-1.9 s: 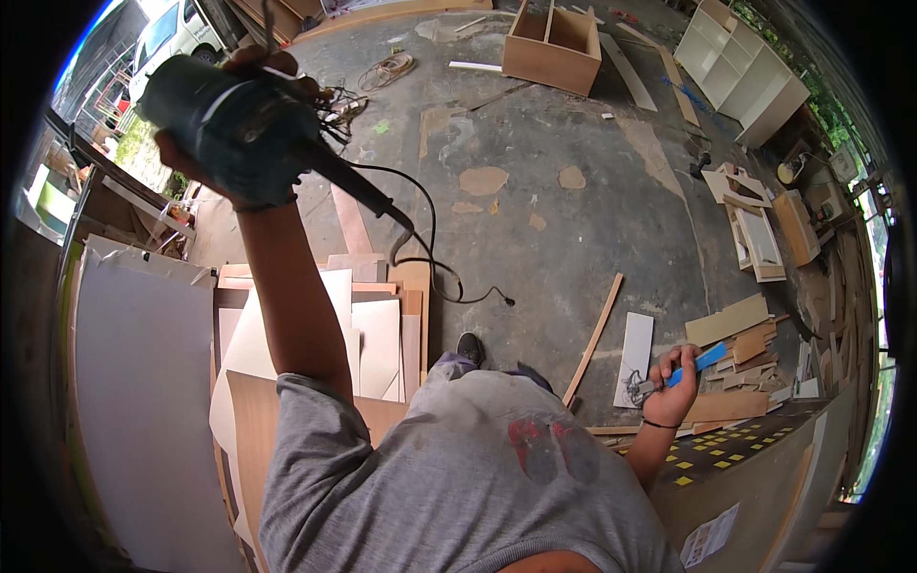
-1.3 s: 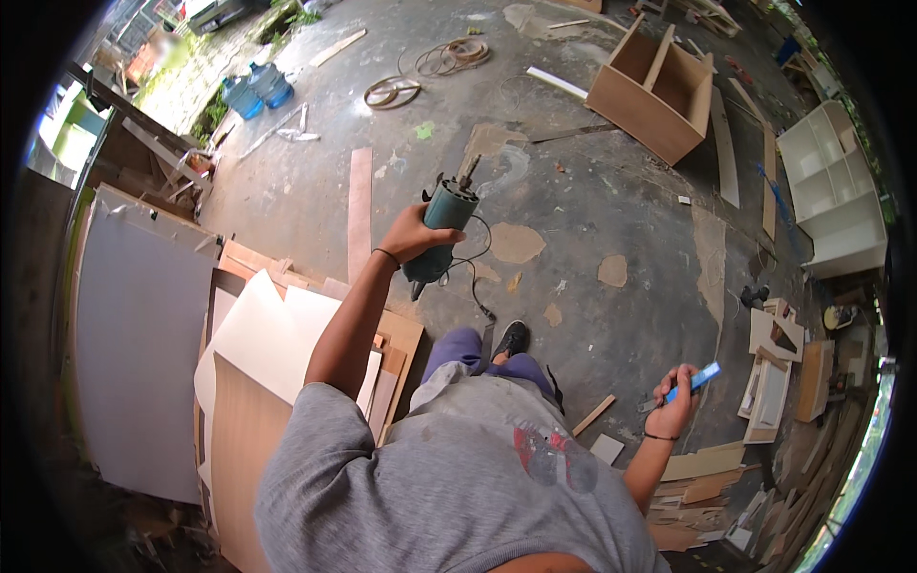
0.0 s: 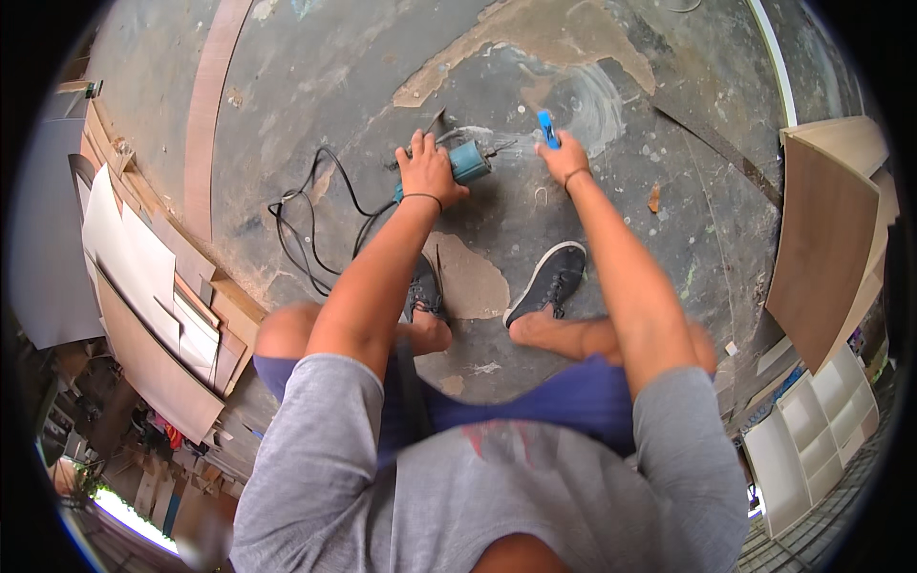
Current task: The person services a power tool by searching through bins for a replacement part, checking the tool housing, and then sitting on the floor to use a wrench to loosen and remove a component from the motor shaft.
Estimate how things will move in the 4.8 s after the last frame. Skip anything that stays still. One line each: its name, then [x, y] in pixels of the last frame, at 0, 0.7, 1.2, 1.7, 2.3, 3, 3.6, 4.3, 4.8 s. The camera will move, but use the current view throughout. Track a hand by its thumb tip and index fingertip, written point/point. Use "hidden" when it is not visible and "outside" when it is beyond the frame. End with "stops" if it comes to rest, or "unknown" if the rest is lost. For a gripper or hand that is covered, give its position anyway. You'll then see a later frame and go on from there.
teal corded trimmer router: [450, 168] [425, 200] [422, 182] [423, 182] [422, 181] [420, 186] [421, 189] [426, 190] [427, 193]
blue and yellow bit case: [549, 130] [533, 106] stops
rusty brown open-end wrench: [436, 123] [439, 118] [439, 118] [439, 118] [439, 118] [439, 118] [450, 118] [573, 141] [500, 173]
small flat wrench with wire tangle: hidden [542, 131] [486, 181] [470, 182] [466, 179] [470, 193] [470, 193] hidden hidden
left hand: [463, 191]/[441, 157] [451, 208]/[444, 169] [460, 188]/[438, 157] [460, 189]/[435, 159] [459, 187]/[435, 161] [474, 195]/[438, 161] [476, 191]/[441, 162] [482, 180]/[450, 157] [465, 198]/[450, 163]
right hand: [536, 147]/[550, 140] [540, 115]/[539, 107] [493, 189]/[490, 175] [477, 191]/[474, 179] [470, 181]/[467, 172] [482, 160]/[485, 161] [435, 121]/[442, 114] [580, 151]/[584, 151] [508, 184]/[512, 182]

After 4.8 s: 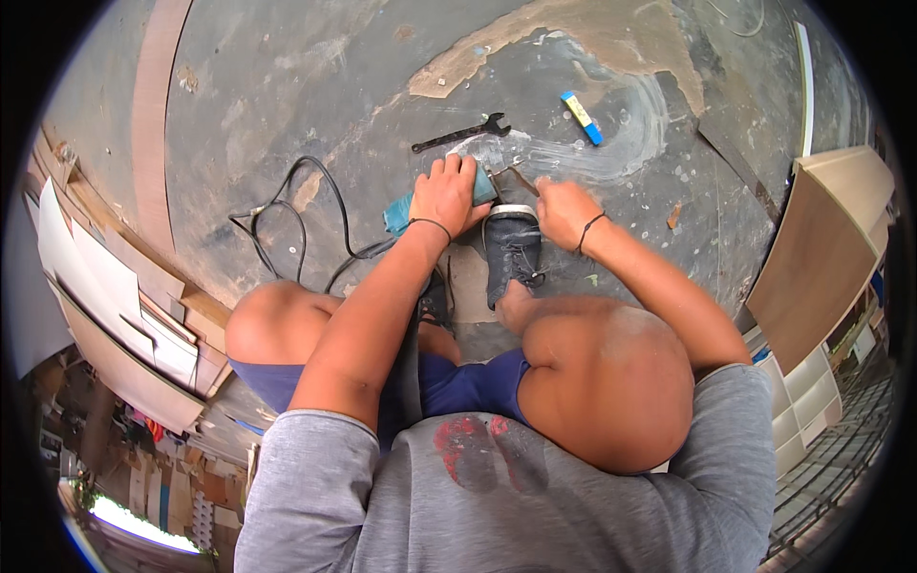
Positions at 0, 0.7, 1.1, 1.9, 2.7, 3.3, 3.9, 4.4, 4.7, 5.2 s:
rusty brown open-end wrench: [532, 188] [510, 187] [511, 177] [506, 172] [512, 183] [512, 164] [525, 162] [518, 160] [522, 165] [513, 167]
left hand: [484, 208]/[467, 165] [486, 205]/[473, 167] [487, 205]/[475, 167] [489, 204]/[478, 166] [486, 206]/[473, 166] [494, 200]/[468, 161] [498, 198]/[466, 159] [494, 199]/[462, 157] [494, 190]/[464, 163] [495, 190]/[472, 167]
right hand: [541, 203]/[543, 197] [522, 204]/[526, 201] [527, 194]/[532, 194] [519, 182]/[529, 183] [521, 203]/[526, 198] [514, 158]/[510, 146] [554, 147]/[553, 141] [534, 135]/[536, 126] [535, 166]/[537, 151] [532, 163]/[528, 151]

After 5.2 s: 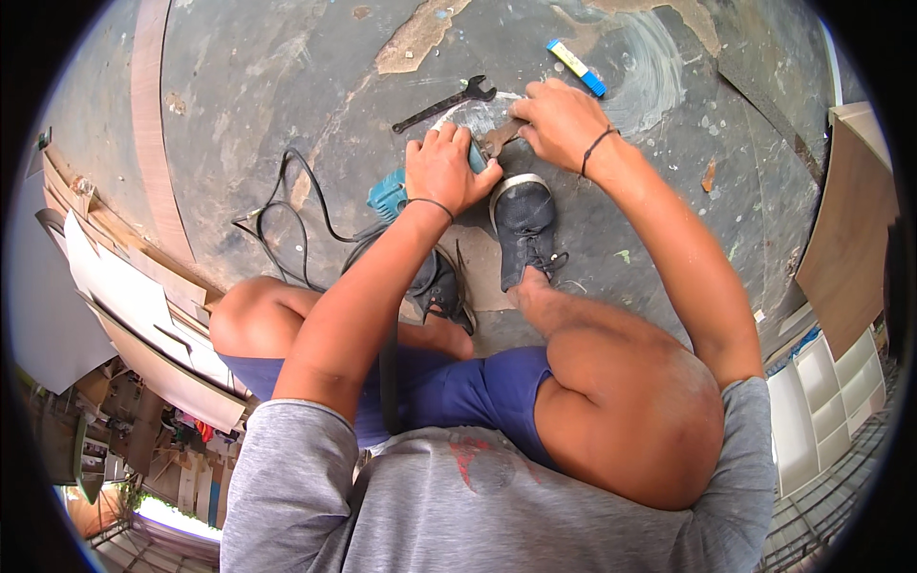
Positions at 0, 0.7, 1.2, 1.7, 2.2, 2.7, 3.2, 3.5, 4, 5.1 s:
teal corded trimmer router: [427, 176] [430, 185] [431, 185] [429, 181] [429, 176] [428, 178] [428, 175] [427, 177] [435, 185] [441, 191]
rusty brown open-end wrench: [506, 133] [507, 148] [501, 161] [500, 161] [502, 155] [518, 158] [517, 179] [571, 139] [561, 134] [501, 155]
left hand: [494, 163]/[466, 142] [499, 176]/[472, 147] [499, 179]/[471, 147] [497, 176]/[467, 144] [494, 171]/[463, 139] [493, 171]/[461, 141] [492, 173]/[459, 140] [495, 175]/[462, 139] [489, 188]/[469, 145] [488, 192]/[477, 150]
right hand: [528, 126]/[522, 114] [525, 148]/[534, 142] [522, 179]/[525, 167] [527, 184]/[527, 170] [522, 150]/[524, 147] [555, 170]/[552, 165] [551, 214]/[554, 203] [588, 165]/[589, 156] [578, 149]/[577, 140] [503, 141]/[522, 135]

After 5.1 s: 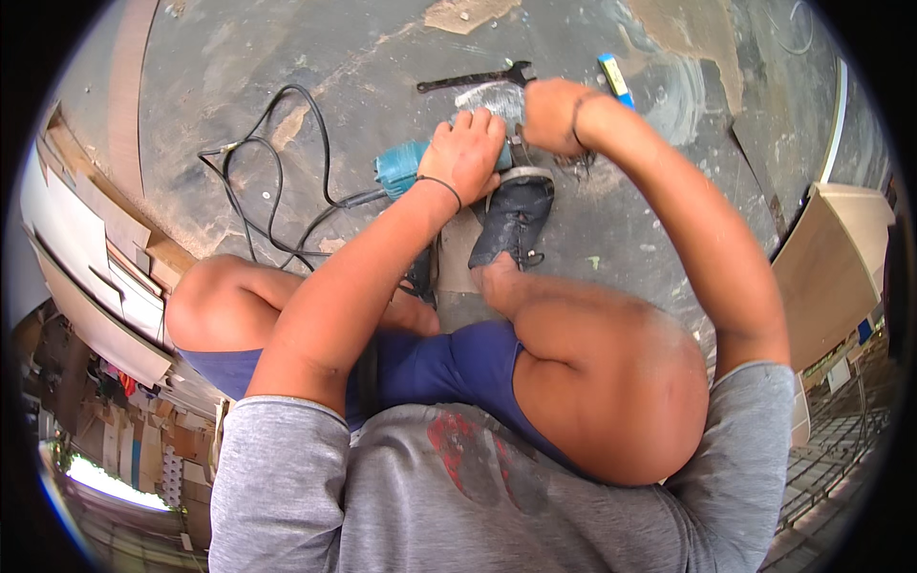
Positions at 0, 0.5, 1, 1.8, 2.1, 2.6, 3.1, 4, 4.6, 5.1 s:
teal corded trimmer router: [441, 162] [442, 162] [439, 161] [440, 166] [439, 163] [437, 129] [451, 218] [479, 210] [487, 244] [505, 222]
rusty brown open-end wrench: [521, 143] [526, 151] [521, 153] [520, 158] [515, 156] [618, 132] stops
small flat wrench with wire tangle: hidden hidden hidden hidden hidden hidden [574, 122] [573, 214] [581, 239] [607, 210]
left hand: [489, 175]/[491, 131] [491, 173]/[491, 128] [489, 173]/[490, 128] [493, 175]/[486, 131] [494, 170]/[485, 127] [469, 132]/[444, 88] [478, 177]/[495, 119] [506, 274]/[526, 151] [537, 299]/[567, 215] [543, 274]/[548, 163]
right hand: [531, 131]/[547, 130] [541, 168]/[552, 170] [533, 189]/[542, 173] [537, 185]/[540, 171] [535, 187]/[539, 176] [538, 154]/[547, 139] [571, 113]/[558, 110] [584, 226]/[563, 187] [581, 268]/[571, 256] [584, 242]/[575, 214]

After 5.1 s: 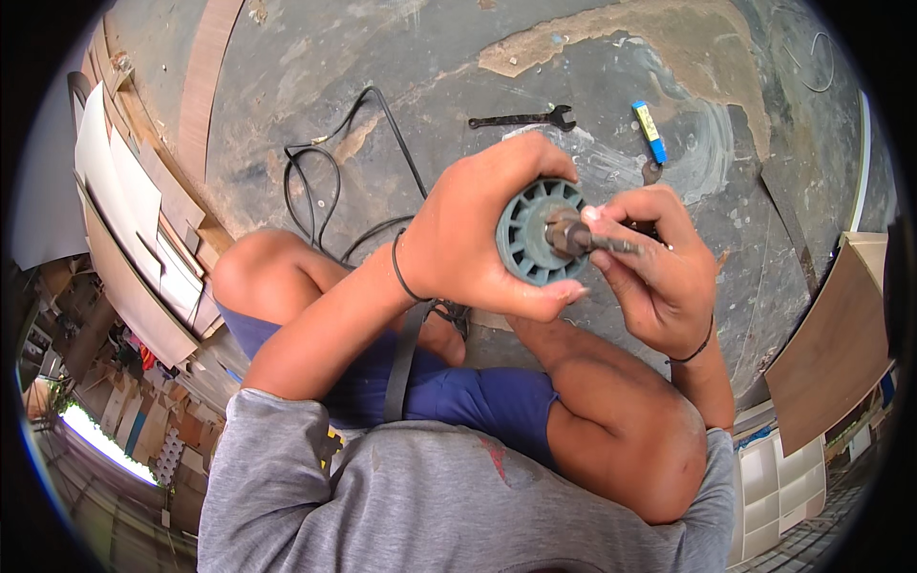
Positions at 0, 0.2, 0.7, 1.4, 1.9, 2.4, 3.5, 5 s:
teal corded trimmer router: [527, 232] [524, 221] [515, 230] [520, 249] [497, 218] [459, 215] [454, 215] [448, 200]
small flat wrench with wire tangle: [619, 226] [602, 217] [555, 226] [581, 228] [584, 226] hidden hidden [568, 216]
left hand: [559, 285]/[567, 183] [552, 282]/[564, 172] [525, 252]/[553, 170] [514, 150]/[564, 189] [554, 266]/[562, 202] [566, 263]/[570, 210] [562, 253]/[557, 209] [539, 210]/[524, 174]
right hand: [599, 259]/[588, 225] [592, 252]/[584, 217] [605, 260]/[596, 231] [604, 241]/[586, 211] [588, 251]/[581, 233] [586, 243]/[584, 232] [582, 242]/[569, 221] [555, 220]/[548, 189]

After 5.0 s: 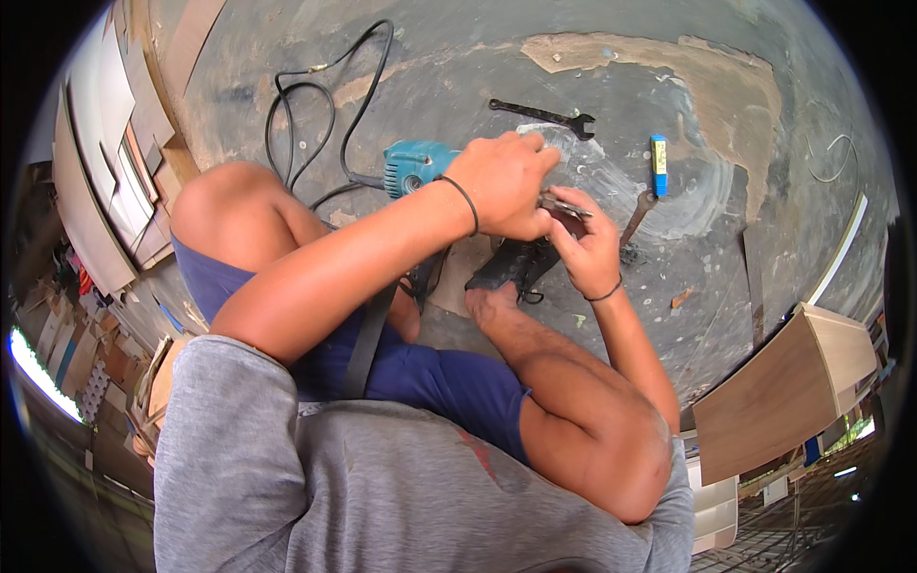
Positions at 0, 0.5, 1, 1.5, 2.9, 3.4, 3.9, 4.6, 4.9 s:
teal corded trimmer router: [451, 175] [473, 153] [475, 165] [468, 166] [478, 171] [482, 167] [483, 163] [494, 150] [494, 148]
rusty brown open-end wrench: [636, 219] [636, 219] [636, 219] [637, 210] [563, 179] [573, 171] [572, 167] [581, 177] hidden
small flat wrench with wire tangle: [566, 222] [557, 203] hidden hidden hidden hidden hidden hidden hidden
left hand: [542, 210]/[537, 170] [547, 185]/[540, 150] [548, 196]/[545, 160] [546, 199]/[550, 175] [553, 201]/[555, 169] [555, 198]/[553, 162] [548, 194]/[548, 146] [545, 196]/[558, 152] [546, 195]/[556, 153]
right hand: [551, 223]/[554, 191] [577, 195]/[576, 177] [594, 195]/[598, 183] [625, 223]/[640, 223] [594, 181]/[591, 179] [591, 157]/[593, 173] [588, 153]/[594, 163] [594, 168]/[595, 173] [586, 185]/[587, 183]

